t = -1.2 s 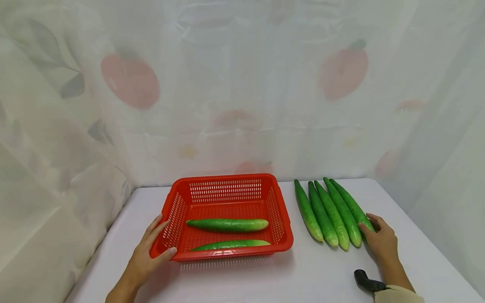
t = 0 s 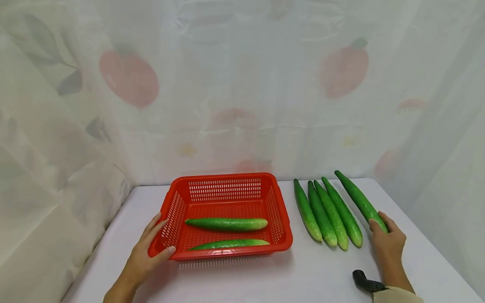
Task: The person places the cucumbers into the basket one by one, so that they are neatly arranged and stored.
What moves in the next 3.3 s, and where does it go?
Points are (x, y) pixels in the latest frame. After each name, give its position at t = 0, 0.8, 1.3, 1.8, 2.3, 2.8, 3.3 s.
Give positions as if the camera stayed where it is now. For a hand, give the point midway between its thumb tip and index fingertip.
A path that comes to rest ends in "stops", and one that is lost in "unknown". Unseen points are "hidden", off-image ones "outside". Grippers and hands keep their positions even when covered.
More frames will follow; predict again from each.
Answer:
long green cucumber: (360, 200) (364, 188) (357, 180) (347, 177) (329, 175) (308, 176) (278, 183)
right hand: (375, 216) (378, 204) (374, 197) (368, 196) (353, 193) (333, 191) (304, 194)

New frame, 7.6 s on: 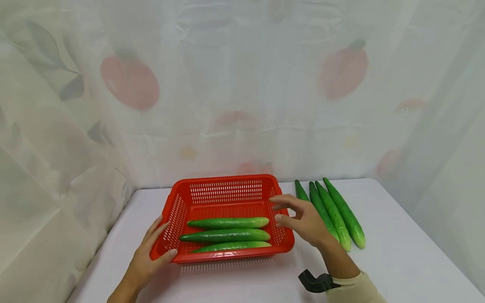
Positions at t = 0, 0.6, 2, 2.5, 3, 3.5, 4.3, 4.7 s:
long green cucumber: (346, 212) (346, 212) (346, 212) (346, 212) (346, 212) (347, 212) (348, 210) (354, 204)
right hand: (269, 210) (302, 203) (353, 192) (356, 200) (351, 210) (348, 215) (353, 219) (360, 215)

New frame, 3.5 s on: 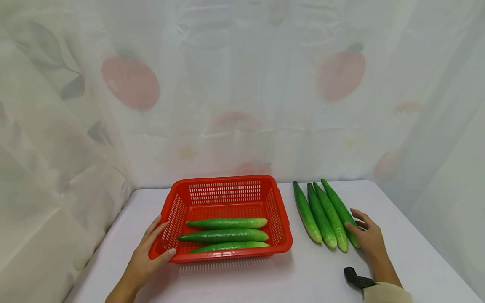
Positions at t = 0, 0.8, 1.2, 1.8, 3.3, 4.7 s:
long green cucumber: (343, 212) (344, 210) (350, 204) (349, 194) (308, 177) (244, 193)
right hand: (345, 216) (350, 220) (357, 216) (359, 208) (327, 190) (260, 191)

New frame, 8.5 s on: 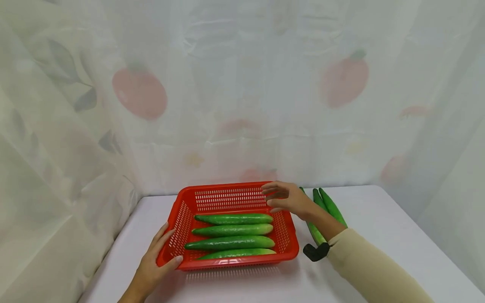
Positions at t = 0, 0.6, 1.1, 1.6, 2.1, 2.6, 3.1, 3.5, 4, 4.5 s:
right hand: (260, 197) (279, 198) (311, 195) (335, 197) (345, 203) (346, 216) (345, 223) (343, 227) (350, 231) (347, 232)

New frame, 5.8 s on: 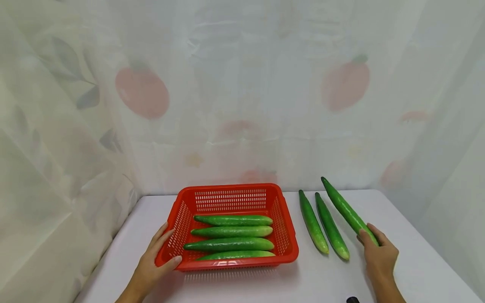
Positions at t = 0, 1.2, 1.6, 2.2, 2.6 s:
long green cucumber: (350, 214) (321, 187) (300, 185) (276, 183) (261, 184)
right hand: (363, 228) (339, 197) (318, 190) (293, 184) (277, 182)

